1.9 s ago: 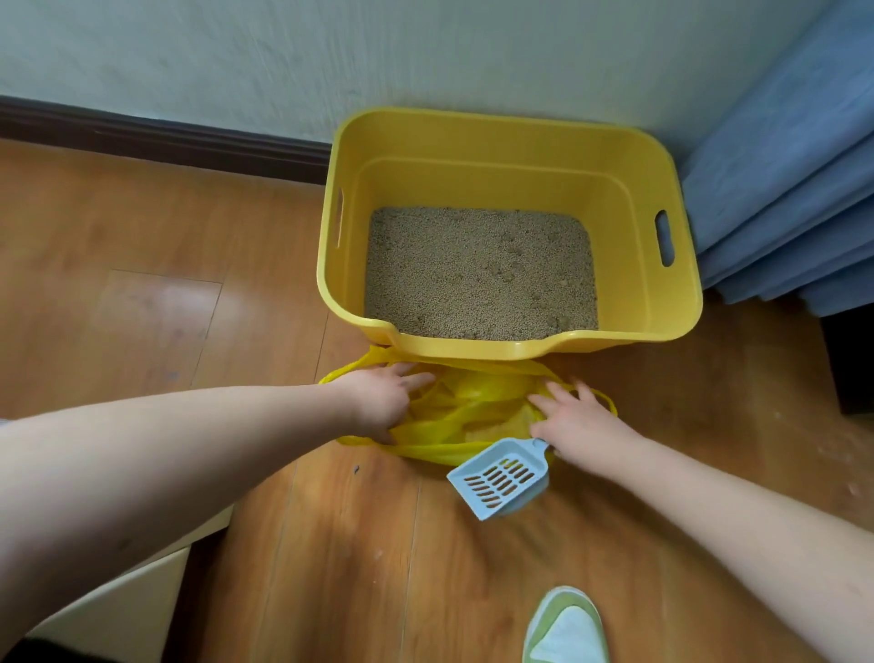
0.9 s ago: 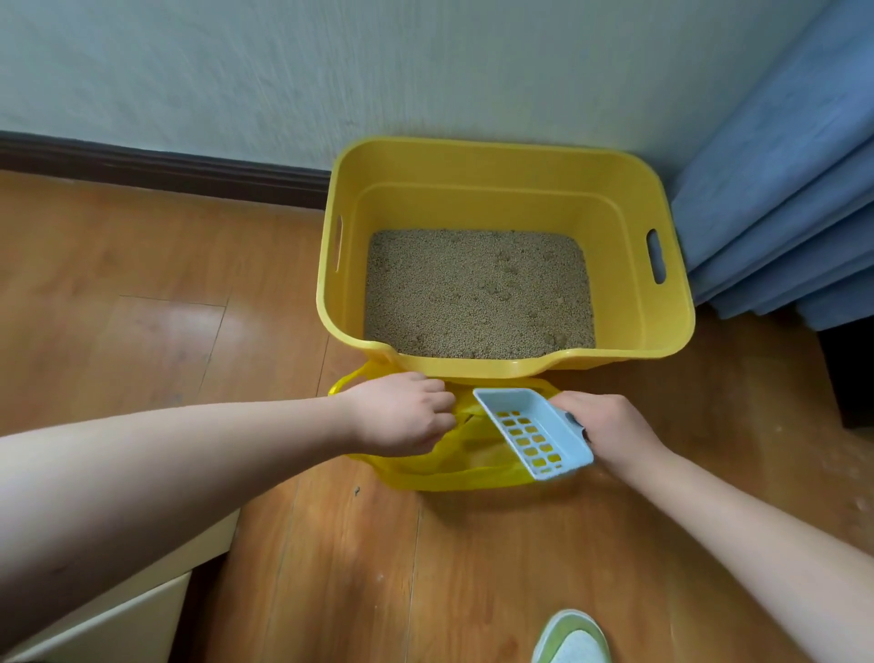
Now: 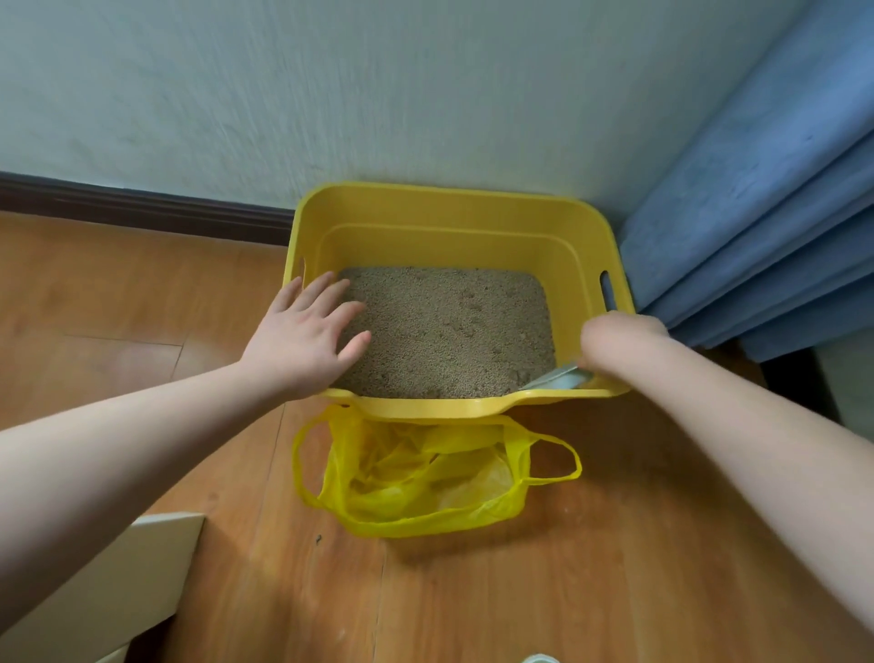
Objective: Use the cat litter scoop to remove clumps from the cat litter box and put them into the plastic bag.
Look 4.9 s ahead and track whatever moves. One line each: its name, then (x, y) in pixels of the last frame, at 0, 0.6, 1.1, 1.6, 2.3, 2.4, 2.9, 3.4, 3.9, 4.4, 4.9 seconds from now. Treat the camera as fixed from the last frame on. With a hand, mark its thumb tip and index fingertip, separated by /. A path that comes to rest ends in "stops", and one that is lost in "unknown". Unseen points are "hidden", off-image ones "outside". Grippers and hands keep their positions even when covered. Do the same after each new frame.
light blue slotted litter scoop: (557, 379) (528, 371) (511, 354) (517, 330) (558, 322) (563, 328) (567, 342) (496, 375) (457, 457) (444, 440) (490, 344)
right hand: (593, 362)/(602, 358) (558, 367)/(570, 375) (527, 379)/(528, 368) (527, 353)/(530, 361) (580, 364)/(586, 380) (581, 376)/(589, 390) (586, 390)/(598, 408) (529, 432)/(544, 444) (528, 478)/(518, 471) (528, 448)/(516, 450) (509, 352)/(510, 368)

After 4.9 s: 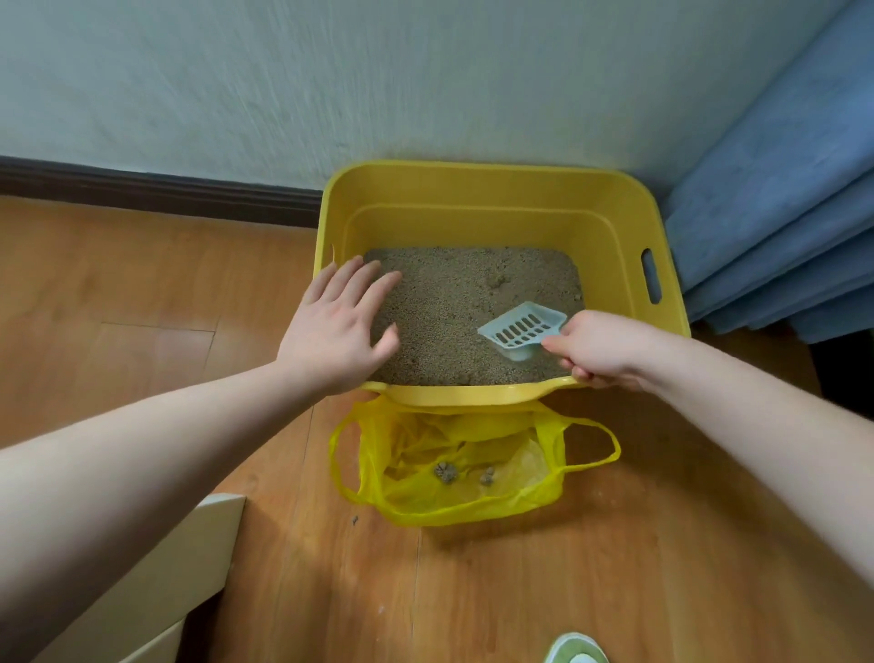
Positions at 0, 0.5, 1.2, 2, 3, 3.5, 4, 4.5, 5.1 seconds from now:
light blue slotted litter scoop: (526, 331) (487, 327) (500, 284) (520, 265) (524, 287) (477, 437) (470, 432) (507, 344) (488, 347)
right hand: (545, 338)/(548, 355) (493, 355)/(477, 349) (501, 300)/(492, 305) (538, 295)/(527, 311) (556, 326)/(564, 355) (525, 447)/(544, 449) (538, 436)/(532, 434) (547, 336)/(548, 330) (515, 332)/(524, 333)

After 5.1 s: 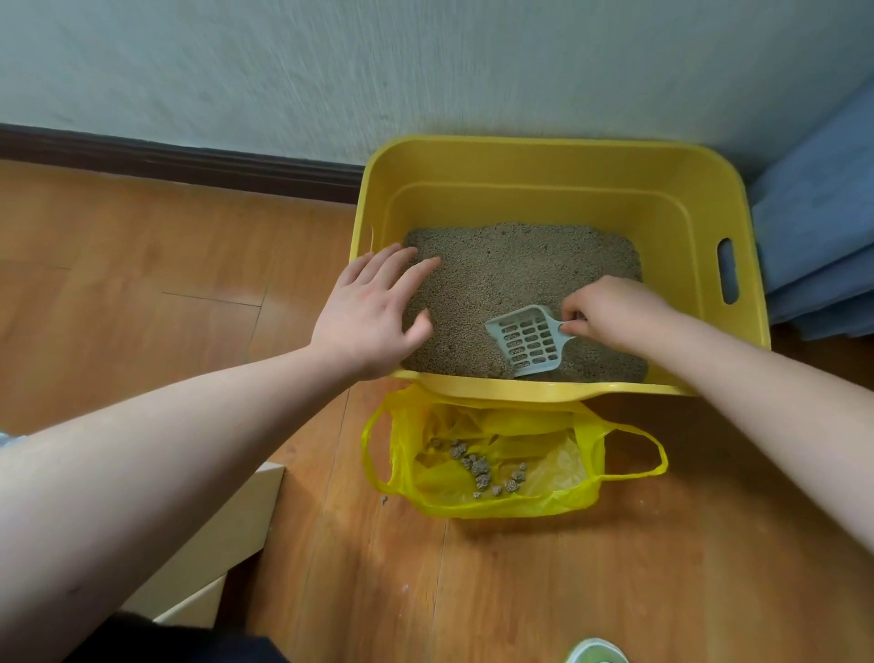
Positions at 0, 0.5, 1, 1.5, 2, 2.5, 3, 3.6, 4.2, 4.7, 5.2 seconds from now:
light blue slotted litter scoop: (530, 339) (493, 346) (450, 338) (471, 320) (531, 333) (547, 325) (528, 386) (519, 446) (640, 281) (630, 319) (623, 285)
right hand: (561, 325)/(571, 327) (516, 345)/(533, 361) (475, 337)/(489, 352) (510, 320)/(511, 333) (577, 338)/(581, 357) (597, 334)/(605, 356) (591, 386)/(593, 397) (607, 450)/(573, 432) (685, 318)/(676, 309) (668, 337)/(650, 339) (636, 320)/(621, 315)

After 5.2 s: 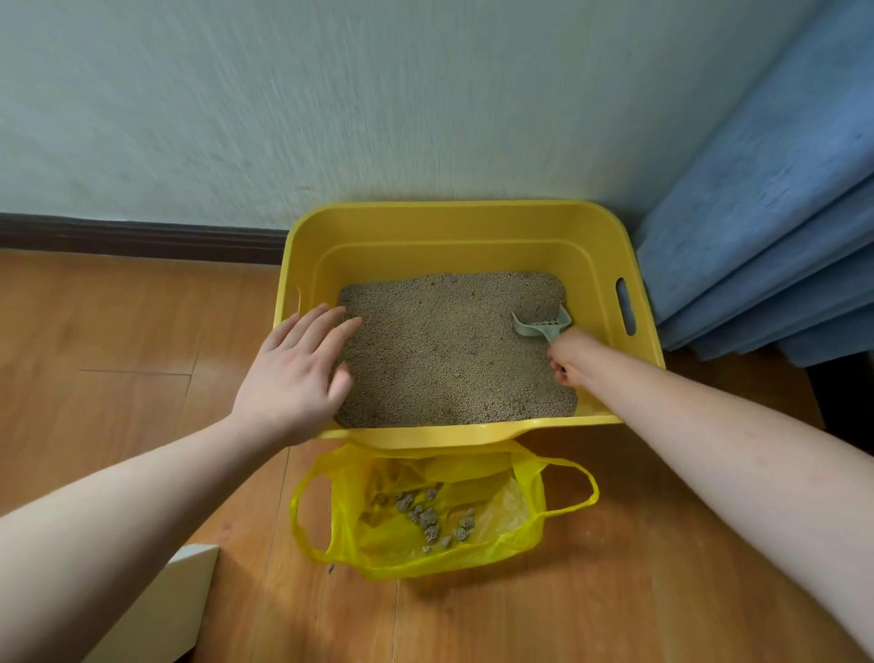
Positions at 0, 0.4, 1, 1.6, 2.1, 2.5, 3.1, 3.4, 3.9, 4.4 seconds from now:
light blue slotted litter scoop: (544, 324) (541, 319) (534, 308) (536, 292) (510, 290) (441, 414) (434, 475) (482, 334) (497, 370) (464, 350)
right hand: (559, 355)/(545, 351) (554, 347)/(543, 345) (545, 338)/(528, 338) (551, 343)/(535, 341) (551, 343)/(533, 338) (512, 455)/(490, 457) (521, 479)/(501, 456) (549, 372)/(536, 353) (538, 351)/(535, 366) (492, 342)/(491, 347)

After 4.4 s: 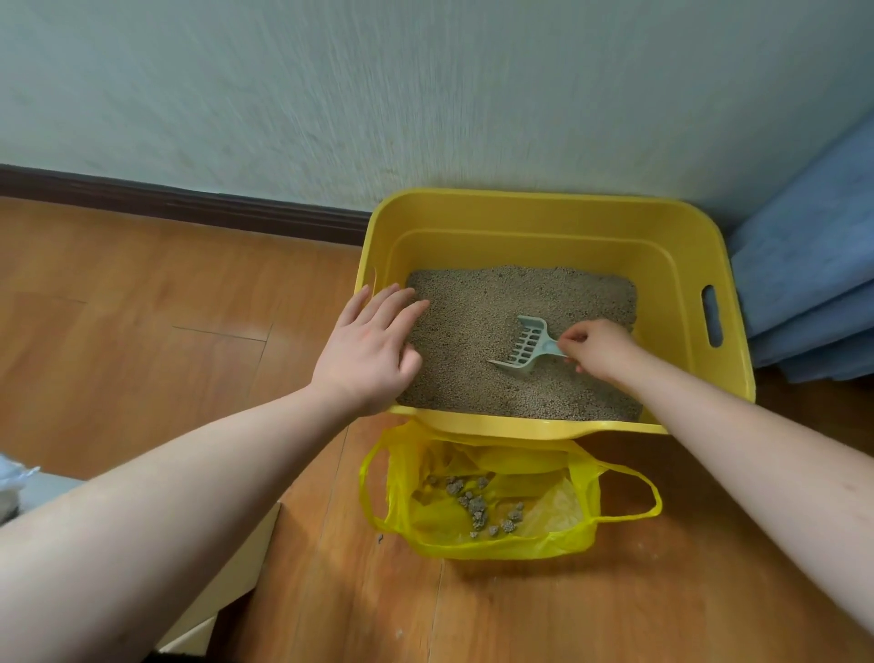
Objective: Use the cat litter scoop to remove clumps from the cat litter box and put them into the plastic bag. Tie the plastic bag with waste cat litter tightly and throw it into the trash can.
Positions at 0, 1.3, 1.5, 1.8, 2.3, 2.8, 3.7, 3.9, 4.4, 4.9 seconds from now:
yellow plastic bag: (492, 496) (498, 498) (490, 505) (486, 512) outside hidden hidden hidden hidden hidden
left hand: (410, 345)/(420, 301) (327, 506)/(367, 474) (346, 463)/(337, 464) (355, 557)/(366, 530) unknown
right hand: (560, 339)/(557, 344) (606, 499)/(612, 477) (580, 507)/(598, 509) (591, 557)/(611, 583) unknown

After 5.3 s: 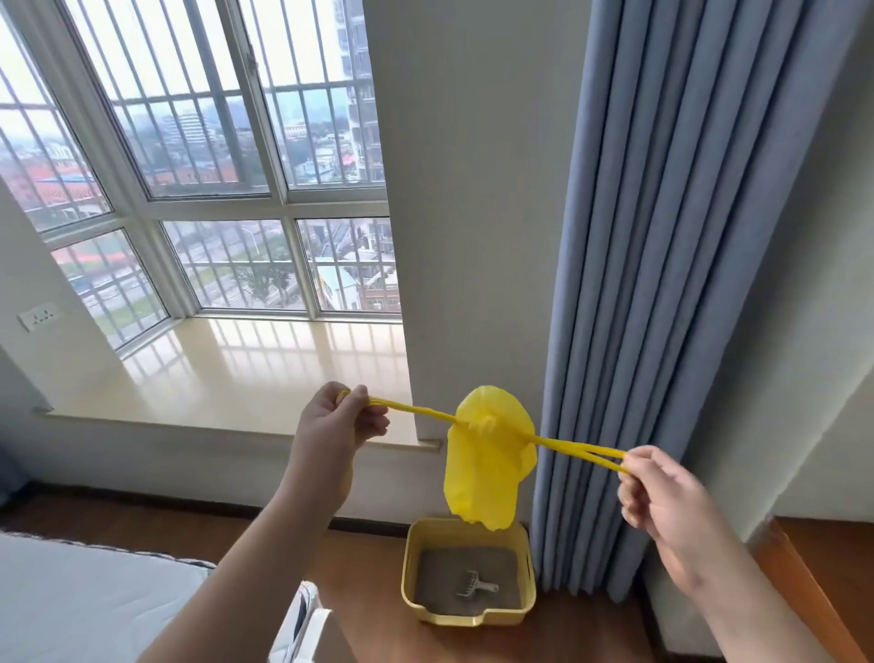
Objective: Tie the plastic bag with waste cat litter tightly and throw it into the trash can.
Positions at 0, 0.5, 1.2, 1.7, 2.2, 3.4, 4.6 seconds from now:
yellow plastic bag: (488, 458) (434, 528) outside outside hidden hidden hidden
left hand: (363, 389)/(357, 408) (401, 435)/(388, 421) (351, 633)/(362, 561) outside unknown
right hand: (624, 462)/(625, 476) (542, 449)/(518, 456) outside/(412, 595) outside unknown

